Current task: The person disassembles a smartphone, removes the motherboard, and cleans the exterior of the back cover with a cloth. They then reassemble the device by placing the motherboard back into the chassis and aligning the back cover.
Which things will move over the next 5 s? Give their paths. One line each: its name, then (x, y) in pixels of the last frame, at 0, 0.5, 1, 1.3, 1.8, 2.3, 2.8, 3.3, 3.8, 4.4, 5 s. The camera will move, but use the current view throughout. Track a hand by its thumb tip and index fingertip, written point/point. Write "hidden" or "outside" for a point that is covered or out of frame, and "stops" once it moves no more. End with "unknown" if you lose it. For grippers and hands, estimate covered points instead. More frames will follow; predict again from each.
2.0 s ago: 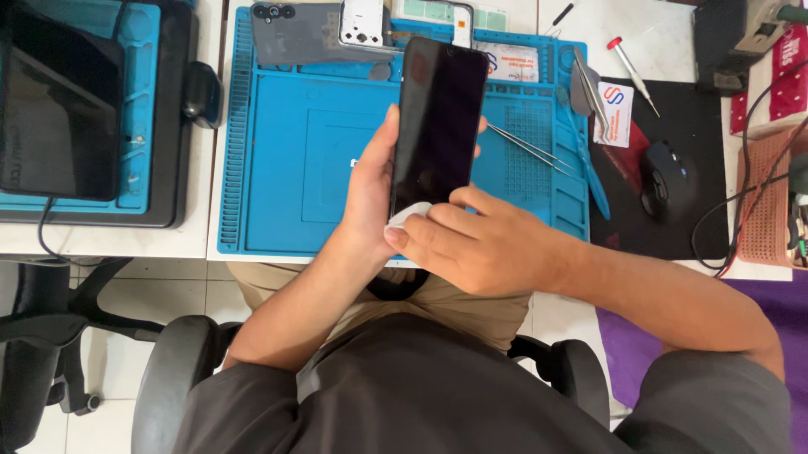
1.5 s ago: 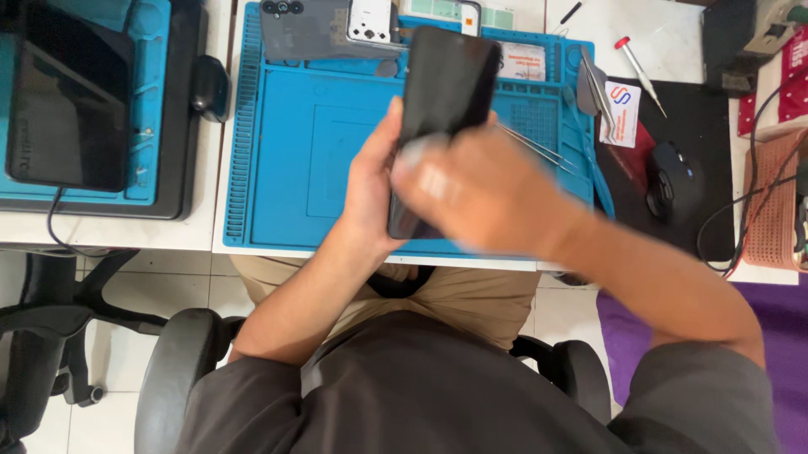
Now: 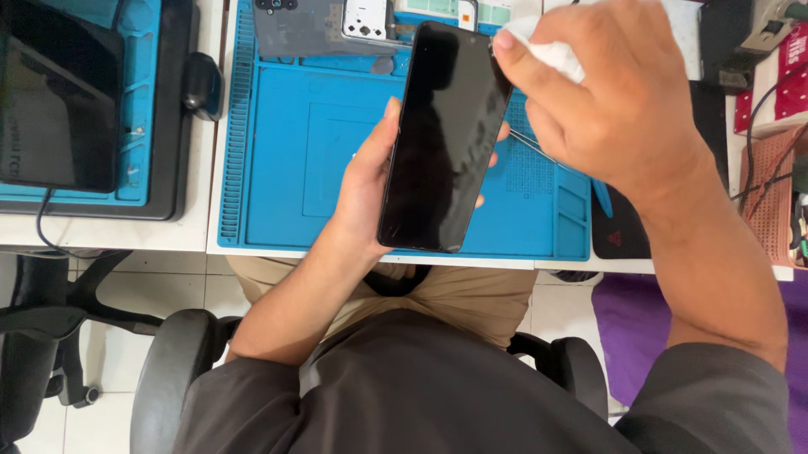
black smartphone with open back: (448, 136) (422, 109) (374, 97) (384, 103) (388, 112) (410, 118) (423, 120) (428, 125) (434, 127) (455, 145) (464, 158)
white cleaning cloth: (543, 52) (485, 175) (472, 183) (428, 214) (444, 207) (471, 159) (482, 132) (478, 155) (449, 196) (430, 209) (447, 154)
left hand: (387, 103)/(473, 101) (357, 78)/(443, 73) (315, 97)/(390, 61) (321, 109)/(398, 64) (330, 114)/(401, 70) (353, 115)/(425, 82) (369, 116)/(435, 89) (370, 116)/(443, 85) (377, 118)/(455, 97) (412, 110)/(482, 116) (422, 123)/(480, 133)
right hand: (523, 73)/(499, 64) (481, 196)/(457, 180) (462, 204)/(434, 182) (431, 227)/(408, 211) (443, 210)/(423, 194) (461, 185)/(439, 161) (466, 166)/(442, 141) (457, 185)/(435, 160) (416, 210)/(404, 200) (410, 245)/(390, 229) (437, 207)/(416, 190)

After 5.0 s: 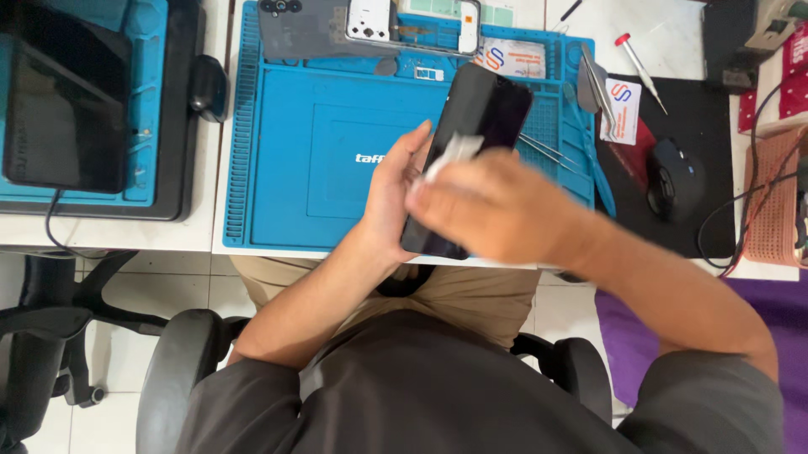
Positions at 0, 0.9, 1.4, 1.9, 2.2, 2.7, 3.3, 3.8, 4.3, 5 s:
black smartphone with open back: (467, 160) (447, 155) (430, 132) (434, 135) (443, 148) (451, 148) (455, 149) (457, 140) stops
white cleaning cloth: (451, 156) (505, 59) (461, 209) (471, 157) (499, 78) (476, 99) (475, 63) (466, 85) (453, 140) (517, 75)
left hand: (426, 126)/(483, 136) (404, 114)/(479, 126) (383, 89)/(458, 94) (385, 95)/(454, 99) (401, 105)/(472, 114) (407, 108)/(475, 123) (412, 107)/(480, 122) (412, 103)/(478, 115) (413, 103)/(475, 111) (402, 97)/(476, 100)
right hand: (440, 209)/(420, 192) (494, 88)/(471, 78) (445, 234)/(434, 222) (444, 189)/(434, 178) (501, 130)/(482, 116) (472, 152)/(456, 141) (471, 111)/(455, 101) (456, 146)/(439, 132) (431, 184)/(412, 170) (496, 111)/(497, 108)

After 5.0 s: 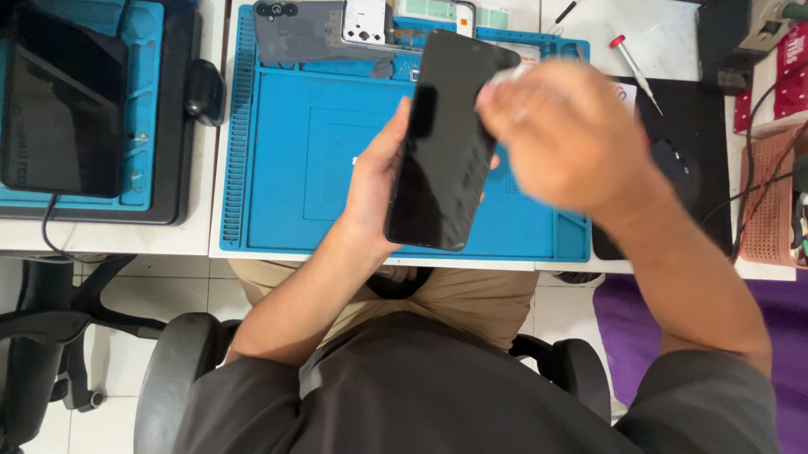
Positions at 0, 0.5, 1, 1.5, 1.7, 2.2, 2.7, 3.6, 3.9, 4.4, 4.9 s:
black smartphone with open back: (448, 141) (446, 149) (445, 142) (439, 137) (453, 155) (451, 142) (444, 139) (453, 151) (437, 131) (426, 121) (433, 125)
white cleaning cloth: (510, 78) (511, 74) (478, 150) (457, 174) (506, 55) (468, 99) (434, 163) (474, 29) (515, 25) (468, 177) (468, 156)
left hand: (397, 100)/(471, 103) (402, 106)/(476, 115) (396, 104)/(468, 110) (394, 99)/(462, 102) (407, 111)/(478, 125) (405, 104)/(471, 117) (401, 105)/(462, 109) (415, 111)/(478, 123) (392, 93)/(468, 96) (376, 87)/(449, 83) (385, 90)/(458, 87)
right hand: (491, 114)/(490, 111) (504, 111)/(490, 104) (482, 185)/(463, 177) (443, 211)/(421, 201) (506, 110)/(479, 84) (452, 163)/(436, 148) (429, 210)/(405, 198) (470, 62)/(453, 52) (505, 54)/(490, 47) (453, 207)/(441, 199) (444, 192)/(435, 179)

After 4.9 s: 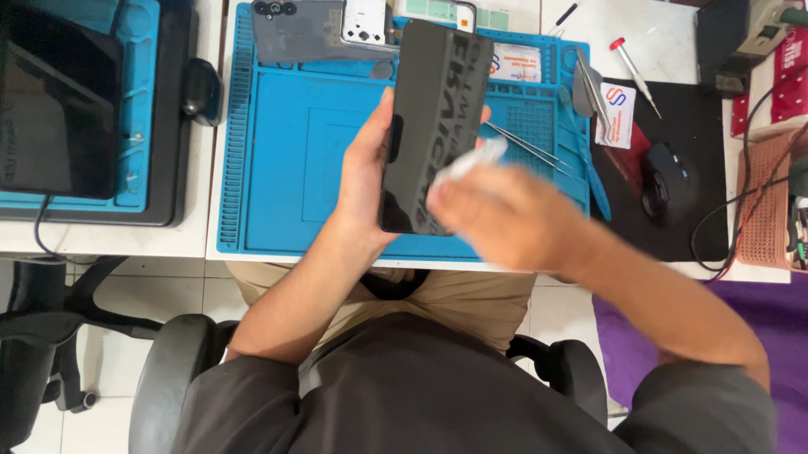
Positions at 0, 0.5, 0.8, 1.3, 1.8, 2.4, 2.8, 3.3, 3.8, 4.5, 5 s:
black smartphone with open back: (436, 129) (447, 145) (447, 145) (437, 142) (432, 143) (433, 138) (446, 156) (445, 143) (437, 132) (447, 138) (444, 132)
white cleaning cloth: (471, 160) (493, 74) (454, 143) (425, 180) (421, 191) (426, 168) (469, 34) (473, 88) (467, 173) (498, 143) (445, 140)
left hand: (387, 93)/(461, 91) (399, 103)/(467, 109) (399, 109)/(465, 114) (393, 103)/(461, 105) (387, 102)/(454, 103) (387, 102)/(458, 101) (406, 116)/(471, 130) (394, 107)/(461, 117) (385, 97)/(461, 94) (401, 99)/(477, 105) (392, 94)/(461, 98)
right hand: (447, 196)/(438, 184) (469, 132)/(442, 118) (439, 189)/(425, 180) (418, 224)/(399, 213) (397, 229)/(380, 218) (398, 213)/(382, 201) (476, 83)/(449, 69) (461, 153)/(433, 144) (451, 213)/(435, 208) (476, 176)/(468, 172) (419, 206)/(405, 192)

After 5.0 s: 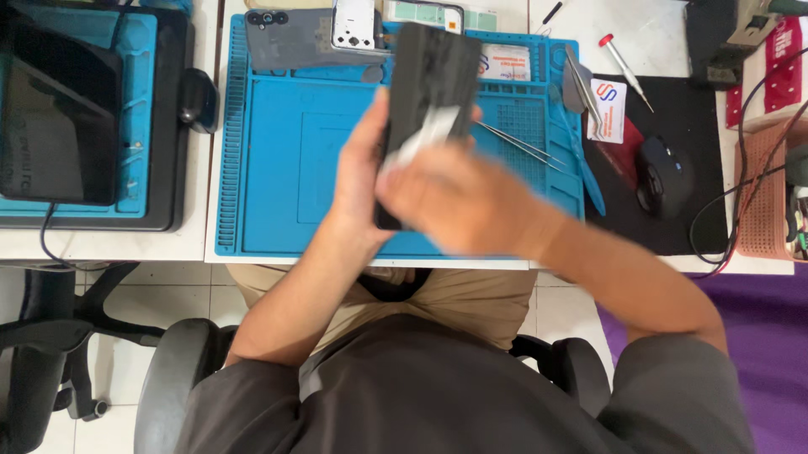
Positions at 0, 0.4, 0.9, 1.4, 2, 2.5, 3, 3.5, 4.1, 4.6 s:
black smartphone with open back: (428, 129) (358, 107) (434, 102) (447, 139) (447, 163) (451, 167) (440, 166) (453, 146) (459, 158) (456, 145)
white cleaning cloth: (425, 135) (592, 107) (620, 113) stops
left hand: (375, 93)/(443, 95) (308, 76)/(378, 69) (432, 85)/(429, 48) (443, 109)/(451, 78) (452, 140)/(458, 121) (459, 146)/(456, 133) (446, 115)/(447, 126) (437, 108)/(458, 88) (439, 122)/(454, 101) (434, 121)/(443, 96)
right hand: (403, 201)/(387, 187) (588, 111)/(573, 100) (450, 111)/(439, 77) (478, 116)/(462, 91) (482, 122)/(475, 114) (478, 113)/(474, 117) (465, 113)/(466, 117) (494, 85)/(489, 92) (473, 95)/(475, 96) (451, 124)/(469, 78)

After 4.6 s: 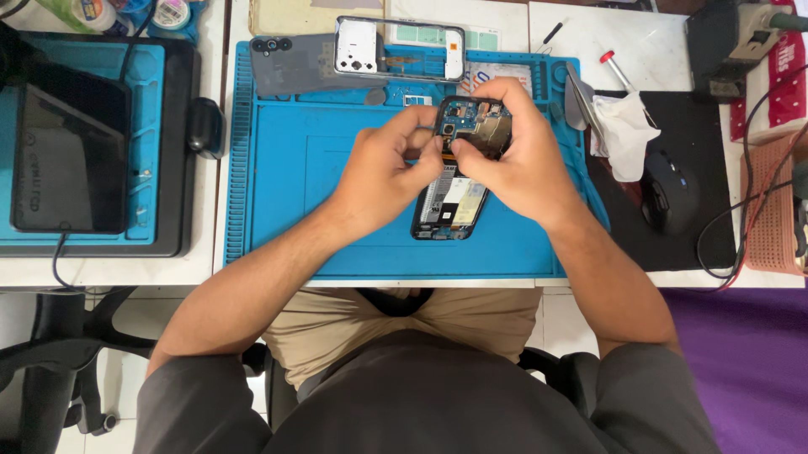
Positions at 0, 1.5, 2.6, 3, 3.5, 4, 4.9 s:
black smartphone with open back: (461, 169) (445, 172) (435, 161) (438, 163) (428, 187) (392, 186) (429, 207)
left hand: (439, 146)/(448, 121) (450, 150)/(443, 125) (432, 133)/(425, 111) (432, 133)/(425, 111) (420, 155)/(408, 134) (360, 189)/(343, 147) (365, 139)/(382, 117)
right hand: (456, 148)/(473, 104) (474, 125)/(461, 106) (475, 140)/(462, 83) (476, 140)/(460, 87) (462, 160)/(442, 115) (430, 240)/(421, 163) unknown

